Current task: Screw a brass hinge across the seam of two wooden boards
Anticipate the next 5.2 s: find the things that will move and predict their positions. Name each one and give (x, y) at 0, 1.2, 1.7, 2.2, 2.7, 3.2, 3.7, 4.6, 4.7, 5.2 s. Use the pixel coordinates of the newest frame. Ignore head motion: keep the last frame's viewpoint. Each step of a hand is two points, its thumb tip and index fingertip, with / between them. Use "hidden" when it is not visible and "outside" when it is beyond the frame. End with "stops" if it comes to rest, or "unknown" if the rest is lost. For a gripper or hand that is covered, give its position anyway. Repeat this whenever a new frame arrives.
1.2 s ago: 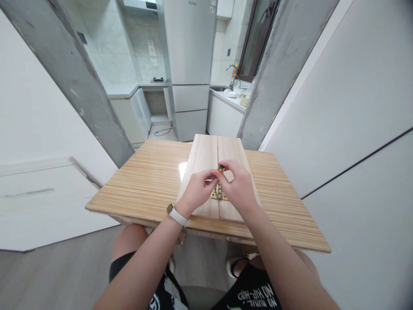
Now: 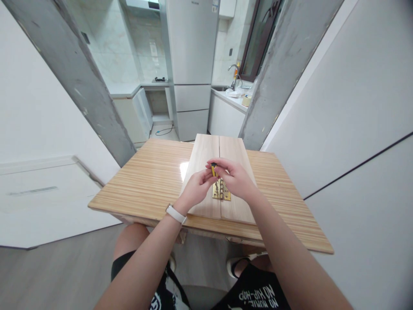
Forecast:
right hand: (215, 169)/(206, 164) (214, 169)/(216, 165) (220, 170)/(210, 166) (218, 170)/(217, 165) (213, 171)/(219, 173) (216, 170)/(213, 163) (220, 170)/(208, 166) (214, 172)/(212, 168) (214, 172)/(213, 168) (214, 169)/(217, 169)

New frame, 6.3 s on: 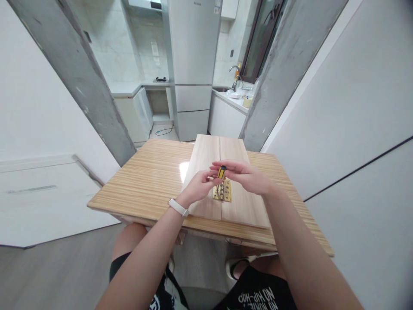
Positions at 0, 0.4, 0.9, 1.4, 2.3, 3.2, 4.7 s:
left hand: (225, 180)/(227, 177) (224, 181)/(222, 177) (222, 182)/(220, 176) (219, 180)/(220, 180) (224, 177)/(223, 175) (224, 178)/(220, 182) (224, 177)/(220, 181)
right hand: (223, 173)/(212, 167) (223, 173)/(214, 171) (218, 174)/(222, 174) (216, 173)/(222, 177) (223, 169)/(214, 163) (219, 173)/(213, 168) (220, 173)/(212, 168)

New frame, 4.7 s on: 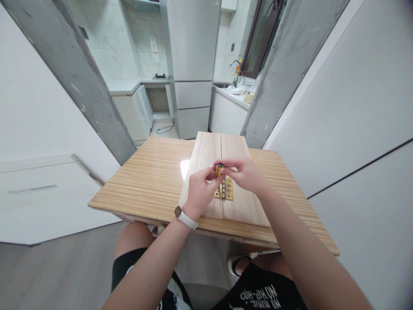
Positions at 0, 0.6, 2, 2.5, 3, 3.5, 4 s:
right hand: (221, 171)/(213, 166) (224, 171)/(222, 164) (222, 173)/(219, 168) (218, 176)/(217, 171) (217, 174)/(221, 172) (216, 172)/(222, 172) (221, 171)/(214, 165)

